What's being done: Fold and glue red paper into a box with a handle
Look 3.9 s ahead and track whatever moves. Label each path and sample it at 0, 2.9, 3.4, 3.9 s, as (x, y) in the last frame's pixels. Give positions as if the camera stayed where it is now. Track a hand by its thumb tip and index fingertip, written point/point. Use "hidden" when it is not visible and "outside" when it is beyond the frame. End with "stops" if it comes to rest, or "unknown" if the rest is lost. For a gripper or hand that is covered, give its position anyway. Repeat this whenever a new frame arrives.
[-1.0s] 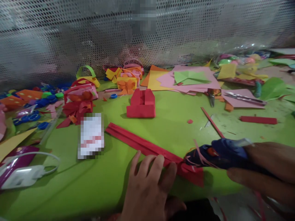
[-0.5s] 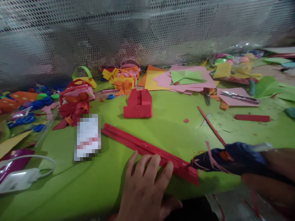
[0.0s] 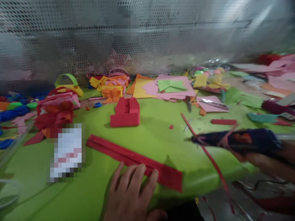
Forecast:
blue hot glue gun: (241, 140) hidden (204, 121) (204, 121)
folded red paper strip: (134, 160) hidden (147, 170) (155, 156)
left hand: (164, 211)/(155, 172) (109, 180)/(110, 158) (130, 171)/(136, 180) (113, 169)/(109, 183)

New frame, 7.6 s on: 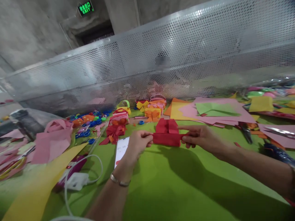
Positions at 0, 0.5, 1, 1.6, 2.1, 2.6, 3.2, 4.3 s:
folded red paper strip: (167, 138) (168, 141) (177, 128) (201, 197) (179, 165) (182, 168) hidden (169, 169)
thin metal blade: (250, 158) (250, 158) (250, 158) (250, 158) (250, 158) (250, 158) hidden (194, 151)
right hand: (181, 139)/(179, 137) (179, 142)/(183, 144) (194, 126)/(198, 126) (206, 190)/(206, 196) (278, 125)/(279, 122) (289, 154)/(293, 157) (242, 148)/(240, 144) (201, 154)/(211, 159)

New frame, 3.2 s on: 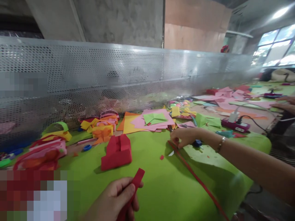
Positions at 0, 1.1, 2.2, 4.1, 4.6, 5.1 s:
folded red paper strip: hidden (121, 205) (128, 199) (127, 194) (122, 196) (125, 212)
thin metal blade: hidden (145, 166) (132, 166) hidden (159, 99) hidden
pink paper sheets: (154, 122) (154, 122) (154, 122) (154, 122) (152, 118) (150, 127)
right hand: (174, 148)/(172, 145) (147, 169)/(155, 169) (139, 166)/(144, 170) unknown

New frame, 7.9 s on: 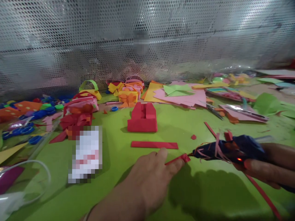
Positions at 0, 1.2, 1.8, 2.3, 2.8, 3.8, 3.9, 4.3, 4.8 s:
blue hot glue gun: (231, 150) hidden (231, 154) (228, 154) outside (270, 109) hidden hidden hidden
folded red paper strip: (176, 161) (175, 160) (176, 160) (175, 160) (176, 159) (173, 152) (173, 143) (161, 132) (166, 128)
left hand: (176, 169)/(184, 162) (179, 167)/(173, 170) (174, 172)/(182, 161) (177, 170)/(182, 161) (157, 171)/(181, 158) (163, 154)/(173, 141) (161, 148)/(167, 134) (156, 142)/(153, 135) (143, 137)/(144, 118)

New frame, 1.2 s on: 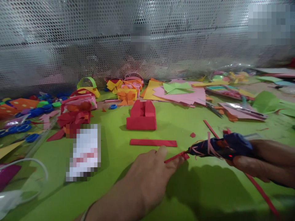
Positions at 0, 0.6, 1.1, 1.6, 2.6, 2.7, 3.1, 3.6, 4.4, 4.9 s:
blue hot glue gun: hidden (230, 152) (227, 152) (293, 110) (268, 108) hidden hidden hidden (274, 104) (274, 104)
folded red paper strip: (174, 158) (175, 158) (174, 158) (174, 156) (172, 150) (172, 141) (160, 130) (165, 126) (171, 123) (173, 124)
red paper box: (142, 116) (142, 116) (142, 116) (142, 116) (142, 116) (142, 116) (142, 116) (145, 118) (149, 123) (153, 121)
left hand: (177, 164)/(172, 168) (173, 170)/(181, 159) (175, 168)/(181, 159) (156, 169)/(180, 156) (162, 152)/(172, 139) (160, 146)/(166, 132) (155, 139)/(152, 133) (142, 135)/(143, 116) (153, 136)/(148, 121) (153, 134)/(153, 119)

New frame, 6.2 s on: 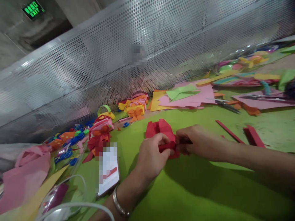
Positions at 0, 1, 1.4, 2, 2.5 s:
folded red paper strip: (183, 141) (222, 144) (191, 120) (204, 126) (200, 169)
red paper box: (161, 136) (157, 130) (144, 126) (160, 146) (168, 159)
left hand: (169, 151)/(171, 146) (166, 156)/(174, 146) (157, 141)/(159, 133) (169, 138)/(162, 134) (172, 137)/(164, 134)
right hand: (184, 148)/(182, 151) (180, 154)/(180, 155) (171, 139)/(168, 140) (173, 134)/(173, 137) (176, 137)/(172, 143)

